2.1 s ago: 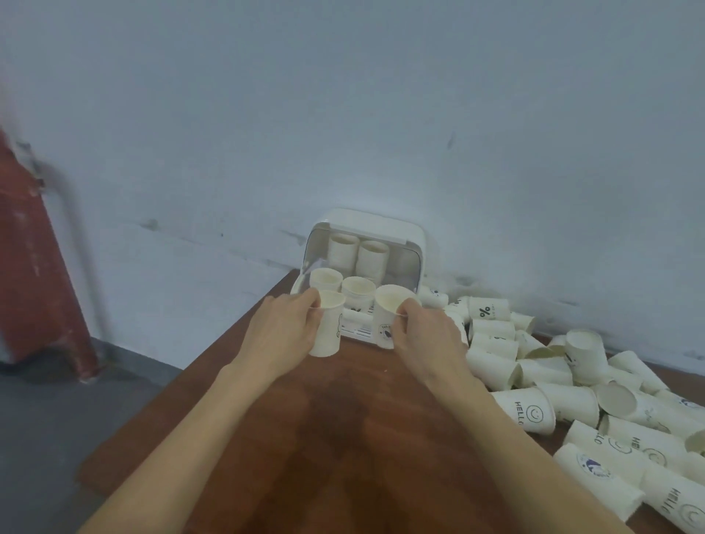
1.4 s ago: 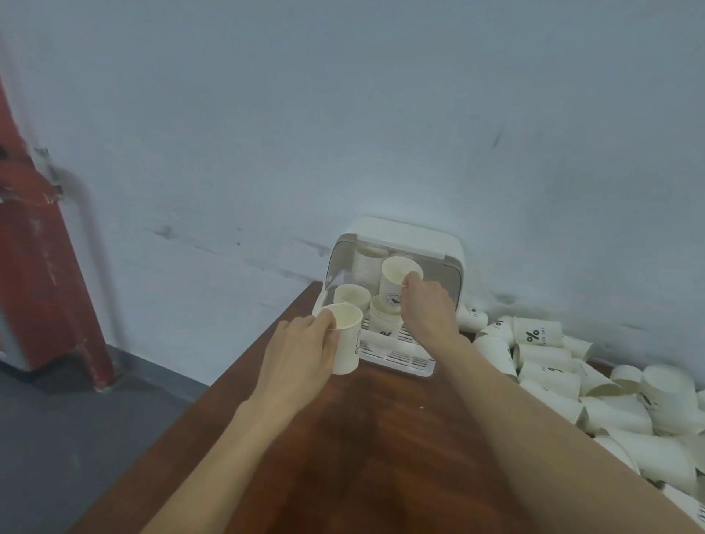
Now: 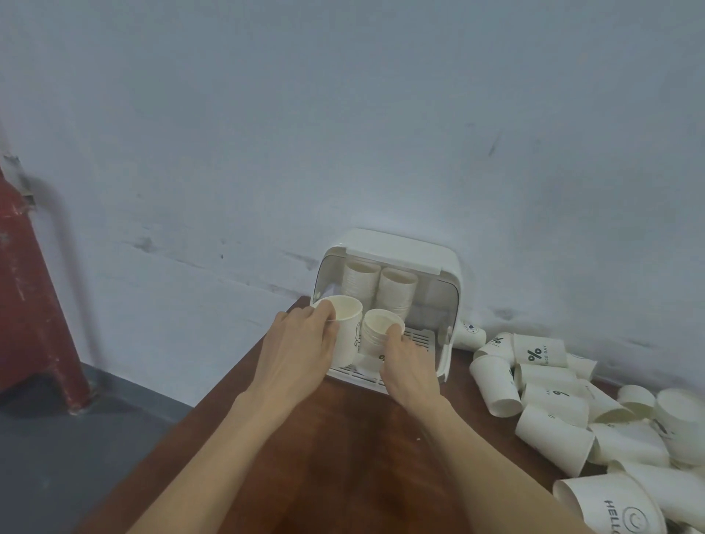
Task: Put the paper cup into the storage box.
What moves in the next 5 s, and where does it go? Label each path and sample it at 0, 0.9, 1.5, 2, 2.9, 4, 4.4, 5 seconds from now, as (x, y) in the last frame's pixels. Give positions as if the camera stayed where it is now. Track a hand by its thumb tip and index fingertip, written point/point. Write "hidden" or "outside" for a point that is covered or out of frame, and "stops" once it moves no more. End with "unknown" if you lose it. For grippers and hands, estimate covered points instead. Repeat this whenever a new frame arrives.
white paper cup: (344, 328) (347, 296) (347, 317) stops
HELLO smiley paper cup: (611, 508) (611, 508) (611, 508) (611, 508) (611, 508) (611, 508) (624, 519) (608, 522)
left hand: (329, 319)/(327, 324) (336, 293)/(336, 294) (330, 320)/(334, 330) (343, 340)/(349, 337) (457, 417)/(457, 399) (645, 512)/(633, 474) (621, 508)/(650, 476) (611, 499)/(633, 479)
right hand: (397, 353)/(391, 334) (394, 355)/(390, 336) (396, 356)/(392, 338) (398, 362)/(397, 314) (567, 481)/(551, 421) outside outside outside

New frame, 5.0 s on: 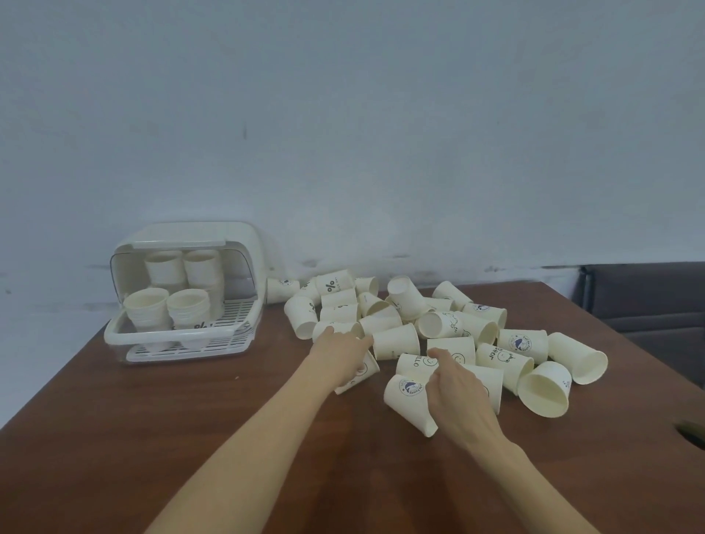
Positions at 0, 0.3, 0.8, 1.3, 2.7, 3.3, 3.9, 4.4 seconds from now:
HELLO smiley paper cup: (359, 371) (351, 366) (340, 373) (322, 377) (182, 375) (140, 375) (119, 379) (120, 374)
paper cup with blue round logo: (410, 403) (410, 403) (411, 402) (400, 399) (242, 349) (188, 279) (177, 285) (181, 300)
left hand: (349, 355)/(363, 338) (339, 349)/(342, 340) (332, 350)/(325, 361) (311, 356)/(307, 365) (160, 361)/(161, 369) (116, 364)/(119, 373) (95, 370)/(98, 376) (96, 363)/(100, 373)
right hand: (438, 375)/(429, 347) (438, 377)/(429, 351) (432, 402)/(446, 413) (414, 408)/(409, 419) (251, 343)/(256, 345) (199, 275)/(202, 273) (193, 281)/(194, 283) (196, 308)/(193, 311)

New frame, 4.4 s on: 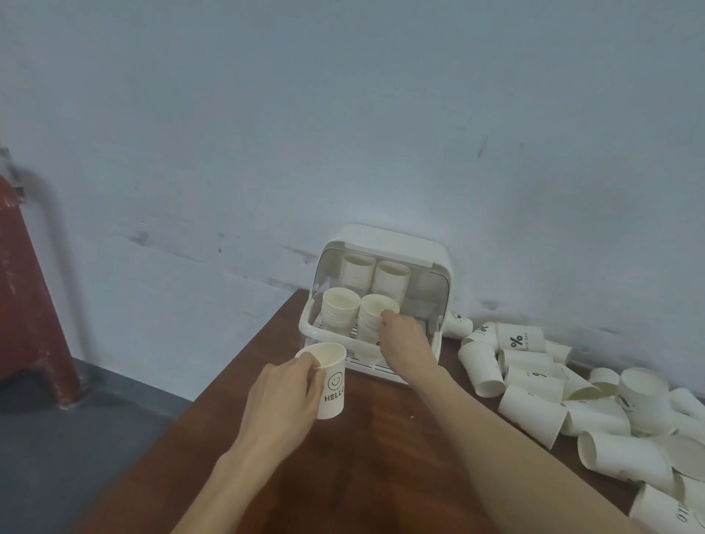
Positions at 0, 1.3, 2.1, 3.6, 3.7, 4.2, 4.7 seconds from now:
HELLO smiley paper cup: (328, 380) (349, 271) (340, 304) stops
left hand: (319, 365)/(316, 374) (332, 277)/(338, 278) (325, 313)/(334, 297) (483, 355)/(480, 339) (483, 351)/(478, 331) (496, 358)/(473, 339) (488, 352)/(471, 341)
right hand: (393, 328)/(387, 329) (392, 346)/(387, 315) (391, 350)/(391, 312) (513, 368)/(525, 334) (520, 367)/(531, 334) (520, 357)/(533, 326) (526, 362)/(535, 329)

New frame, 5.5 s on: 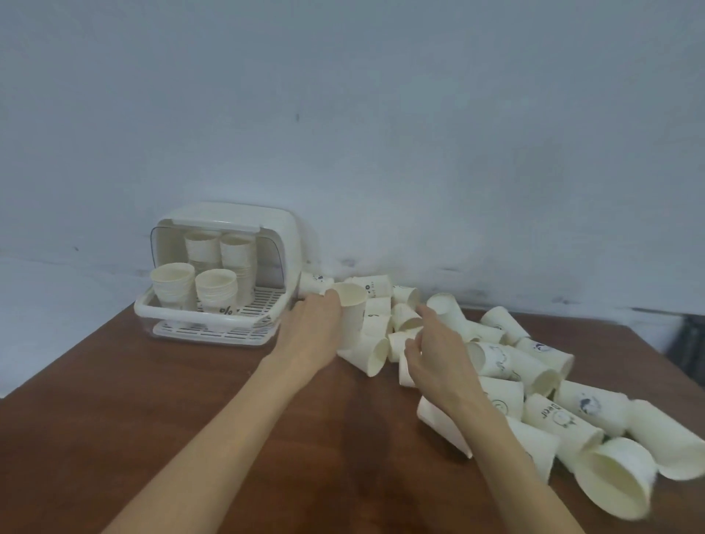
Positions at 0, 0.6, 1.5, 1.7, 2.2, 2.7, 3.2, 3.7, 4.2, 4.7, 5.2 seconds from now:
plain white paper cup: (348, 315) (426, 376) (447, 441) (443, 455) (409, 489) (346, 477) (303, 406) (244, 351) (172, 320) (151, 284) (144, 241)
HELLO smiley paper cup: (531, 449) (531, 449) (547, 458) (559, 450) (533, 456) (456, 444) (393, 392) (309, 341) (238, 318) (213, 277) (212, 265)
left hand: (328, 311)/(330, 300) (409, 363)/(405, 355) (439, 420)/(425, 426) (437, 434)/(420, 438) (403, 465)/(389, 460) (336, 456)/(327, 457) (293, 389)/(291, 394) (233, 338)/(232, 346) (160, 313)/(163, 322) (142, 284)/(151, 296) (137, 240)/(145, 252)
right hand: (413, 336)/(413, 299) (567, 424)/(565, 406) (575, 462)/(571, 476) (589, 453)/(587, 479) (569, 457)/(562, 476) (493, 440)/(475, 443) (416, 388)/(406, 387) (323, 338)/(319, 339) (247, 318)/(248, 312) (225, 277)/(225, 273) (225, 268)/(218, 268)

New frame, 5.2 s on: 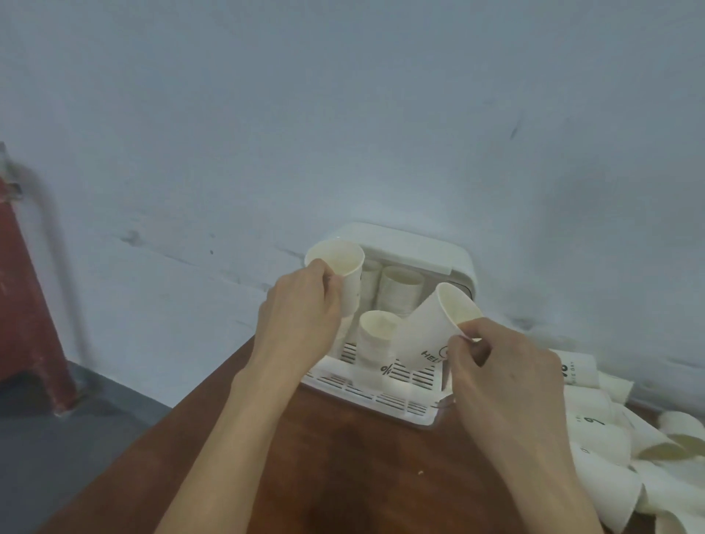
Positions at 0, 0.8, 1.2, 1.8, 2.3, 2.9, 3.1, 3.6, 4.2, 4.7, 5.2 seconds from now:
plain white paper cup: (339, 275) (333, 297) (334, 315) (333, 314) (333, 315) stops
HELLO smiley paper cup: (434, 327) (425, 332) (428, 328) (390, 302) (383, 322) (376, 328) stops
left hand: (332, 272)/(332, 288) (321, 292)/(322, 301) (326, 313)/(326, 319) (323, 314)/(321, 314) (321, 315)/(317, 315) (326, 299)/(325, 287) (389, 336)/(391, 325) (564, 501)/(554, 474) outside outside outside
right hand: (459, 339)/(443, 334) (448, 338)/(432, 337) (451, 337)/(436, 329) (402, 316)/(396, 314) (413, 341)/(400, 327) (428, 369)/(410, 305) (485, 396)/(468, 333) outside/(663, 443) outside outside outside

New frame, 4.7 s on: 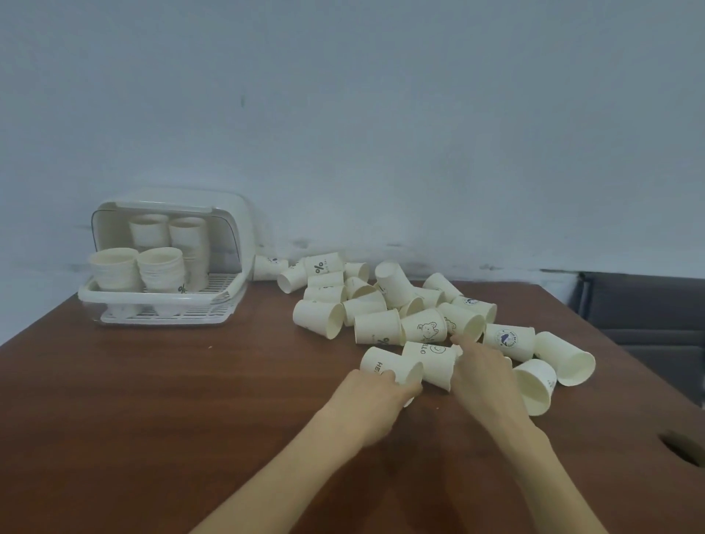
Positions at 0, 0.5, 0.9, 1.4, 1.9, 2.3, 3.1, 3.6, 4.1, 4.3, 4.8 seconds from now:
HELLO smiley paper cup: (391, 371) (385, 373) (362, 356) (327, 357) (267, 330) (219, 307) (94, 279) (103, 287) (108, 288) (90, 282) (75, 214)
HELLO smiley paper cup: (430, 363) (430, 363) (428, 364) (407, 354) (342, 333) (282, 311) (180, 261) (155, 234) (157, 261) stops
left hand: (384, 391)/(418, 365) (358, 384)/(376, 369) (336, 366)/(349, 359) (309, 357)/(314, 355) (257, 340)/(259, 336) (206, 319)/(210, 315) (93, 301)/(95, 298) (103, 311)/(109, 307) (111, 317)/(115, 309) (96, 308)/(103, 303) (72, 252)/(74, 237)
right hand: (466, 362)/(452, 337) (472, 377)/(460, 367) (449, 373)/(449, 384) (420, 364)/(416, 371) (365, 328)/(358, 324) (297, 300)/(293, 302) (195, 251)/(190, 249) (167, 230)/(170, 232) (176, 262)/(177, 267) (178, 268)/(174, 264) (197, 282)/(183, 264)

